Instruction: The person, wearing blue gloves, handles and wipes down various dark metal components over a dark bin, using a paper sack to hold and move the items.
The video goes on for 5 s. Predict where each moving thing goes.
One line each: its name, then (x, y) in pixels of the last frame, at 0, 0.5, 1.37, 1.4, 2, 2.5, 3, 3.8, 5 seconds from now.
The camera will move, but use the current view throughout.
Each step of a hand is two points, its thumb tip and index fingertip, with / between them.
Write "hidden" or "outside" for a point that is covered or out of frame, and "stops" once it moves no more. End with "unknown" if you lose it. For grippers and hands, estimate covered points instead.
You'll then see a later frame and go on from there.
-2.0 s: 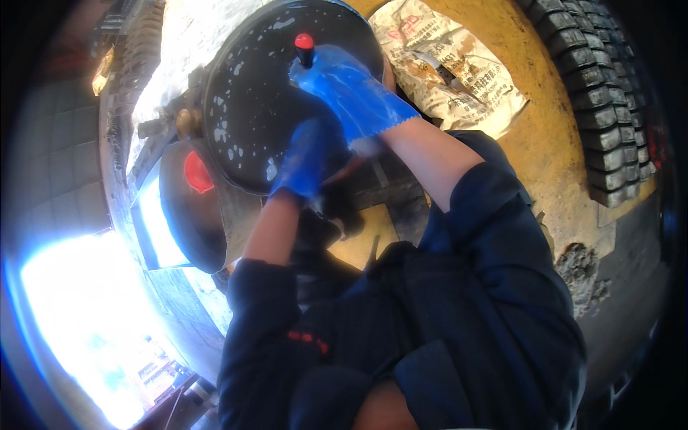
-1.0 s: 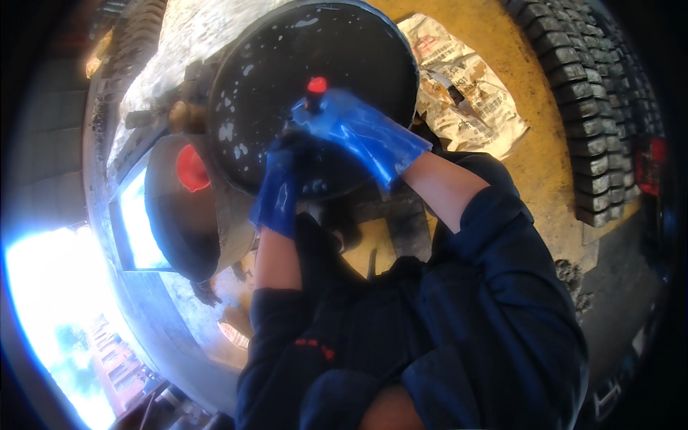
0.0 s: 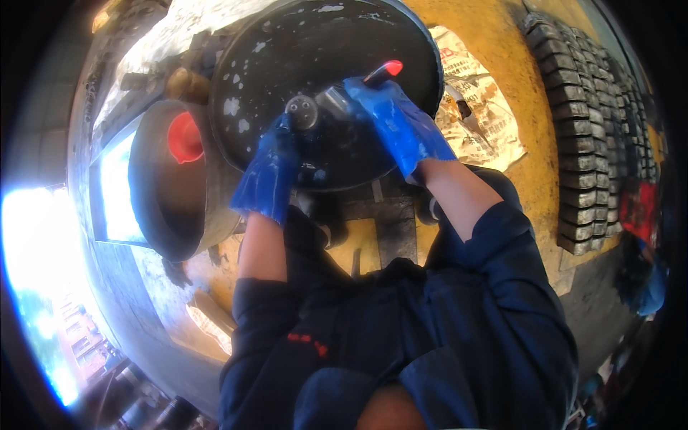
brush with red-tipped black handle: (360, 86) (359, 95) (326, 118) (328, 119) (360, 77) (346, 88) (361, 129) (380, 60) (367, 82)
dark metal cylinder with holed end: (302, 114) (299, 131) (297, 133) (299, 133) (308, 126) (252, 68) (455, 63) hidden hidden
left hand: (284, 120)/(292, 117) (284, 117)/(297, 110) (289, 114)/(300, 107) (290, 116)/(300, 107) (308, 120)/(315, 111) (256, 78)/(256, 65) (452, 56)/(447, 50) (333, 146)/(316, 107) (339, 116)/(334, 96)
right hand: (352, 83)/(356, 88) (350, 91)/(361, 94) (318, 125)/(317, 122) (318, 132)/(316, 128) (346, 80)/(349, 82) (353, 92)/(354, 89) (383, 178)/(365, 139) (373, 64)/(371, 62) (368, 83)/(366, 87)

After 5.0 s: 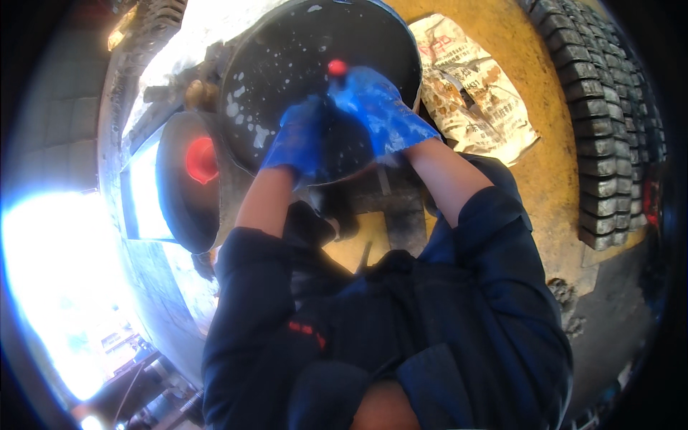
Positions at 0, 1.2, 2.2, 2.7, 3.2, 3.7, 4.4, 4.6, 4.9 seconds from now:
brush with red-tipped black handle: (339, 82) (333, 91) (335, 86) (338, 92) (319, 103) (326, 91) (314, 99) (326, 78) (320, 70)
dark metal cylinder with holed end: hidden (307, 129) (306, 120) (298, 131) (297, 135) (298, 137) (300, 129) (290, 129) (283, 123)
left hand: (326, 116)/(321, 98) (303, 128)/(305, 120) (302, 129)/(301, 121) (293, 121)/(294, 111) (289, 121)/(290, 111) (290, 122)/(289, 110) (294, 122)/(290, 108) (295, 124)/(289, 107) (284, 123)/(282, 106)
right hand: (337, 83)/(340, 86) (324, 95)/(334, 93) (319, 90)/(329, 93) (327, 94)/(343, 94) (307, 115)/(312, 111) (312, 103)/(319, 101) (304, 106)/(317, 105) (309, 90)/(317, 97) (304, 83)/(310, 79)

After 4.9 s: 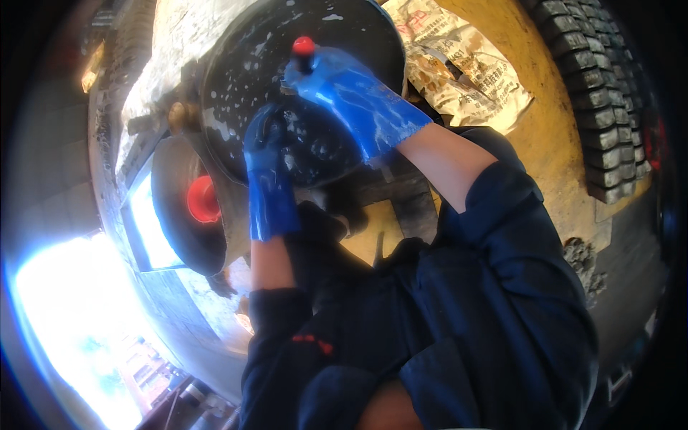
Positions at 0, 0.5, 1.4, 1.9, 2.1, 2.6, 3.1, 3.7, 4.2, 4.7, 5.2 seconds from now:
brush with red-tipped black handle: (304, 64) (297, 81) (300, 78) (340, 30) (336, 31) (321, 38) (334, 36) (325, 66) (286, 98) (309, 89) (300, 122)
dark metal cylinder with holed end: (275, 126) (231, 103) hidden hidden hidden hidden hidden hidden hidden hidden hidden
dark metal cylinder with holed end: hidden hidden hidden hidden hidden hidden hidden hidden (276, 139) (295, 128) (299, 145)
left hand: (277, 126)/(272, 109) (258, 98)/(252, 87) (251, 65)/(252, 61) (343, 116)/(338, 82) (363, 112)/(361, 85) (338, 100)/(331, 96) (350, 118)/(347, 108) (336, 132)/(336, 124) (284, 137)/(284, 127) (291, 132)/(294, 125) (290, 132)/(297, 132)
right hand: (290, 81)/(295, 75) (297, 91)/(305, 86) (301, 88)/(310, 89) (324, 41)/(328, 42) (313, 41)/(326, 44) (303, 50)/(309, 54) (317, 47)/(318, 51) (319, 80)/(325, 75) (271, 113)/(286, 114) (299, 99)/(311, 93) (292, 134)/(297, 130)

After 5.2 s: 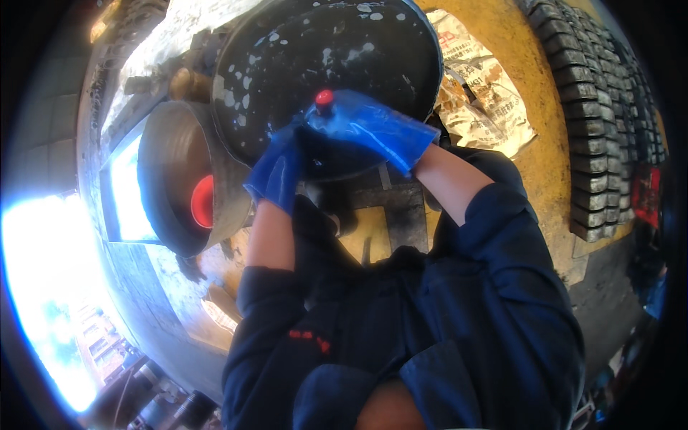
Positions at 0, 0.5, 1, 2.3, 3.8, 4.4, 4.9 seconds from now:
brush with red-tipped black handle: (323, 111) (360, 73) (352, 80) (350, 62) (357, 70) (379, 41) (372, 40)
dark metal cylinder with holed end: (307, 135) (313, 107) (297, 121) (300, 118) hidden hidden hidden
left hand: (302, 120)/(308, 122) (302, 119)/(303, 113) (274, 111)/(287, 95) (295, 111)/(297, 98) outside (371, 127)/(375, 107) (355, 141)/(354, 130)
right hand: (313, 121)/(316, 119) (343, 74)/(343, 81) (341, 81)/(351, 81) (332, 70)/(341, 75) (355, 79)/(359, 79) (364, 47)/(361, 51) (362, 47)/(359, 52)

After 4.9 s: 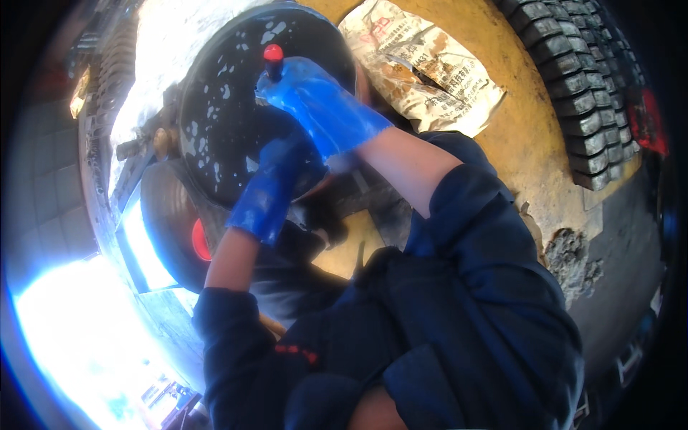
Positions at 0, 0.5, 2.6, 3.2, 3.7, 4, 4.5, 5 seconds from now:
brush with red-tipped black handle: (273, 72) (271, 80) (267, 141) (276, 108) (284, 106) (256, 142) (273, 129) (256, 140)
dark metal cylinder with holed end: hidden hidden (271, 157) (261, 145) (256, 157) (254, 160) (266, 155) (260, 161)
left hand: (305, 162)/(302, 151) (313, 170)/(310, 163) (269, 157)/(272, 152) (244, 151)/(252, 142) (228, 147)/(245, 134) (227, 149)/(244, 136) (239, 151)/(249, 138) (239, 153)/(250, 140)
right hand: (262, 84)/(269, 86) (260, 90)/(268, 93) (257, 151)/(261, 145) (262, 114)/(272, 118) (268, 118)/(280, 110) (246, 155)/(255, 148) (260, 145)/(267, 138) (249, 159)/(251, 153)

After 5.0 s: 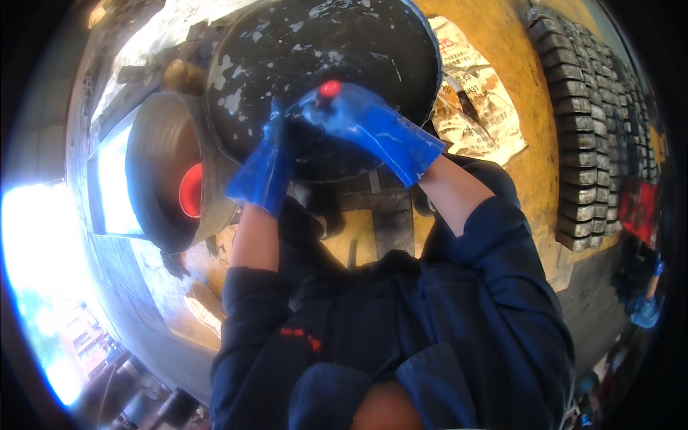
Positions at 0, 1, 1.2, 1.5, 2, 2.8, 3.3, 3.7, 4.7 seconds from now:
brush with red-tipped black handle: (321, 102) (343, 66) (351, 61) (364, 58) (322, 105) (387, 42) (378, 49) (373, 47) (384, 43)
dark metal cylinder with holed end: (296, 126) (282, 113) (280, 106) (252, 82) (405, 28) hidden hidden hidden hidden
left hand: (277, 109)/(291, 101) (269, 102)/(280, 95) (288, 99)/(288, 89) (270, 82)/(263, 69) (408, 31)/(407, 21) (347, 133)/(348, 109) (350, 92)/(356, 89) (368, 89)/(370, 86) (374, 91)/(371, 83)
right hand: (307, 118)/(307, 113) (326, 73)/(334, 76) (335, 67)/(342, 71) (349, 62)/(351, 65) (329, 112)/(324, 104) (375, 45)/(372, 49) (365, 57)/(362, 55) (365, 54)/(364, 53) (374, 46)/(374, 50)

